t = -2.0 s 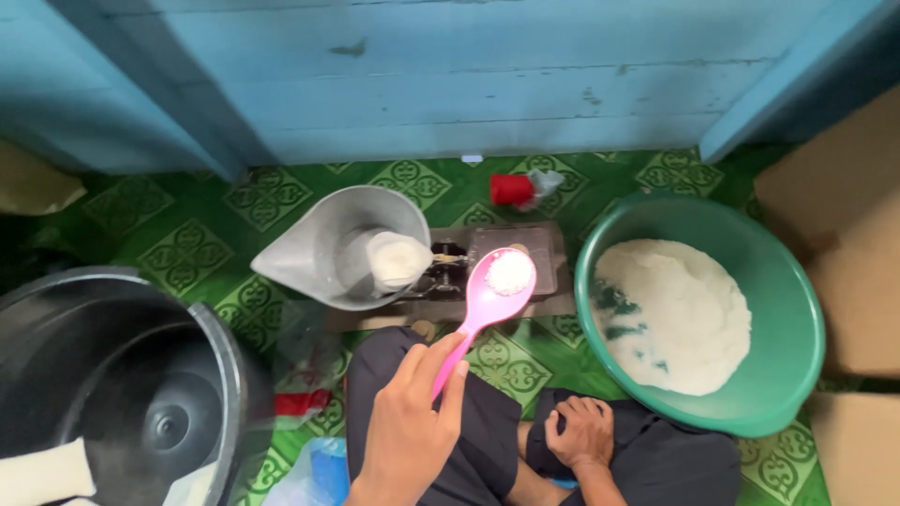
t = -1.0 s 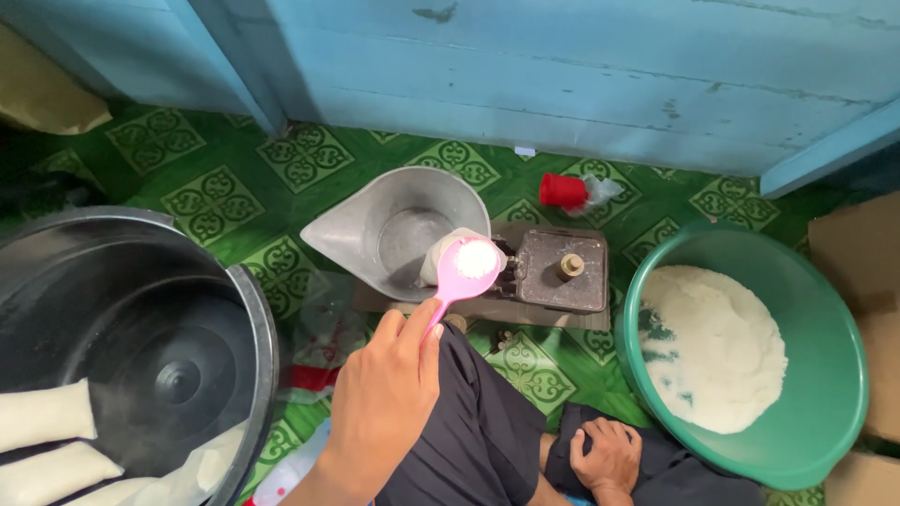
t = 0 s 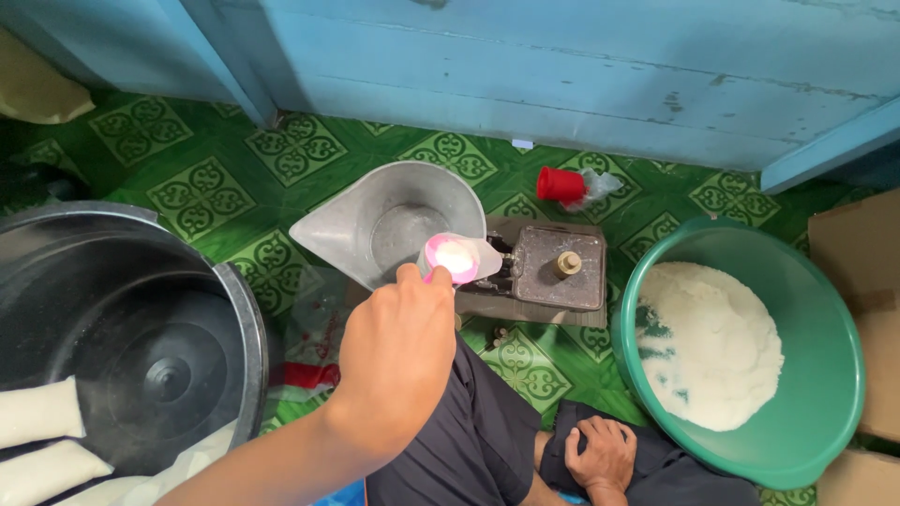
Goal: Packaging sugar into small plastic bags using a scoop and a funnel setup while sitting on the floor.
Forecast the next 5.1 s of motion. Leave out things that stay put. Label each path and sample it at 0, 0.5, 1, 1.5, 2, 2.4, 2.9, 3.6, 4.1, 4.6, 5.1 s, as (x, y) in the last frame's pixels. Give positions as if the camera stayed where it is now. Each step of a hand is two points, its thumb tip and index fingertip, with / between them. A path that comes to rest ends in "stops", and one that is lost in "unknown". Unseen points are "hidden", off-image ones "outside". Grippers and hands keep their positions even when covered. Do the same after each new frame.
pink plastic scoop: (440, 267) (443, 260) (439, 253) (445, 247) (450, 263) (469, 281) (661, 331) (729, 358) (744, 334) (759, 316) (758, 314)
left hand: (422, 305)/(424, 297) (422, 298)/(427, 296) (425, 295)/(429, 300) (431, 298)/(435, 301) (426, 303)/(433, 300) (432, 332)/(444, 324) (627, 374)/(633, 347) (711, 376)/(715, 354) (725, 355)/(726, 333) (745, 333)/(741, 316) (735, 338)/(730, 322)

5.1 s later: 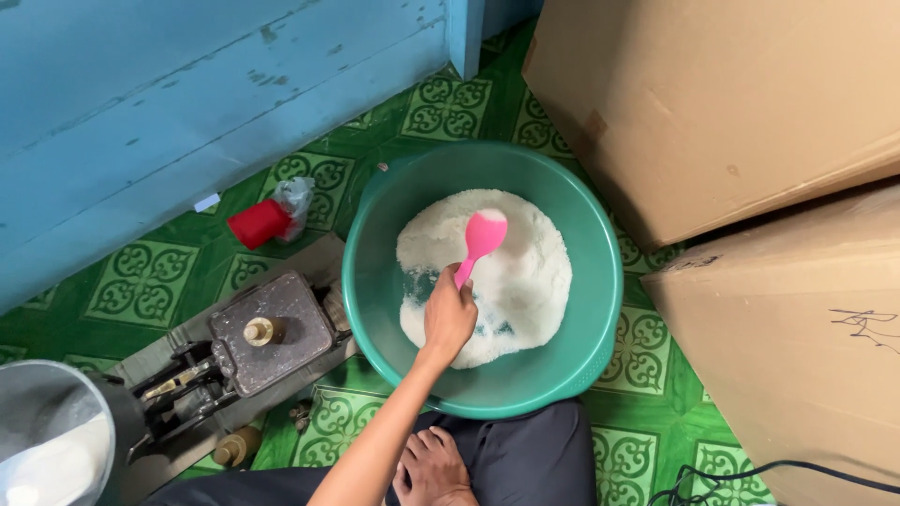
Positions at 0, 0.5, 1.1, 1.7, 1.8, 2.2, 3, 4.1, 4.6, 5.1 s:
pink plastic scoop: (477, 247) (472, 258) (420, 309) (195, 456) (166, 476) outside outside outside outside outside
left hand: (466, 287)/(461, 270) (465, 312)/(455, 283) (412, 369)/(400, 332) outside/(179, 497) outside outside outside outside outside outside

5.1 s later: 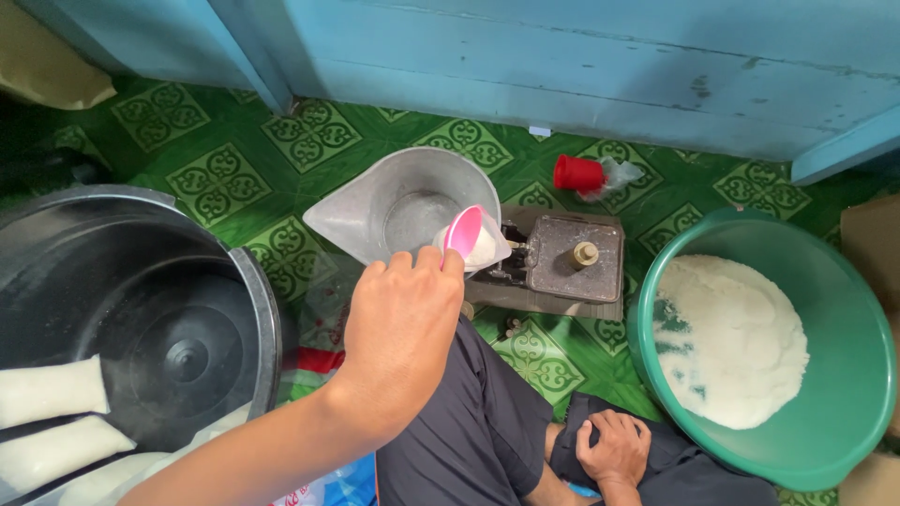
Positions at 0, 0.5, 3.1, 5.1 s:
pink plastic scoop: (458, 242) (471, 255) (779, 369) (807, 350)
left hand: (420, 295)/(432, 282) (428, 309)/(442, 289) (753, 388)/(748, 366) (774, 388)/(781, 360)

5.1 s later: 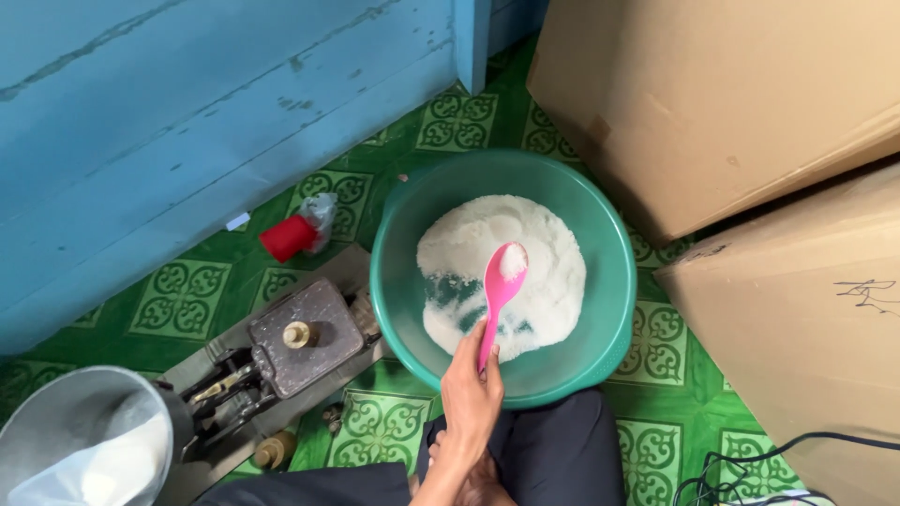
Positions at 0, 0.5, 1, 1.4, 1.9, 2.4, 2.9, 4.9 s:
pink plastic scoop: (498, 297) (485, 323) (486, 335) (483, 364) (506, 368) (513, 342) (508, 355) outside
left hand: (492, 353)/(484, 322) (484, 373)/(471, 342) (483, 392)/(480, 353) (490, 421)/(479, 372) (525, 437)/(503, 382) (491, 441)/(494, 409) outside/(470, 505) unknown

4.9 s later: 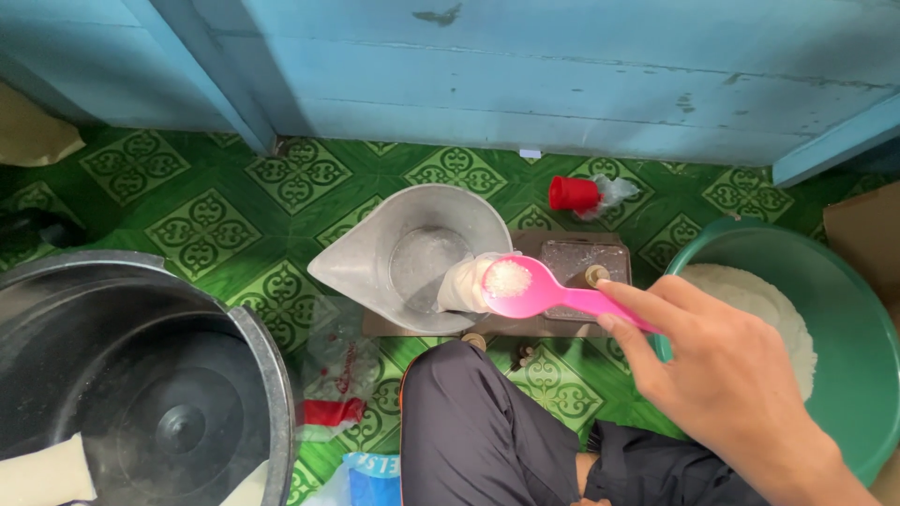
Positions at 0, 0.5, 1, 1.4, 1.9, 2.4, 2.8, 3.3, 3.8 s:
pink plastic scoop: (557, 295) (540, 294) (623, 301) (719, 337) (724, 391) (701, 348) (695, 327) (687, 328) (705, 348)
right hand: (618, 322)/(606, 283) (595, 334)/(569, 296) (697, 355)/(701, 318) (786, 411)/(785, 377) (727, 439)/(711, 416) (714, 382)/(697, 368) (711, 362)/(692, 350) (703, 365)/(685, 353) (721, 384)/(701, 373)

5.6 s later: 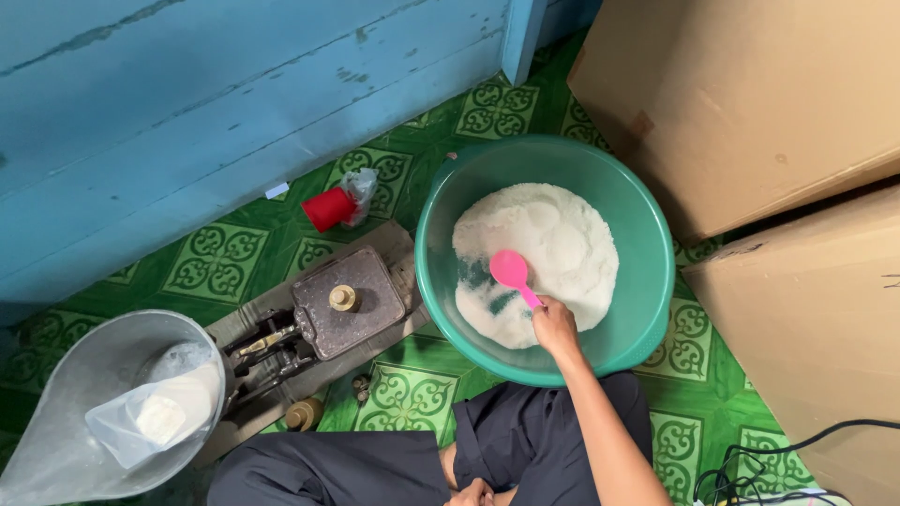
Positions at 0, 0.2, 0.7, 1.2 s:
pink plastic scoop: (520, 284) (521, 281) (518, 270) (529, 249)
right hand: (541, 310)/(533, 301) (543, 309)/(533, 303) (537, 297)/(529, 285) (548, 287)/(541, 268)

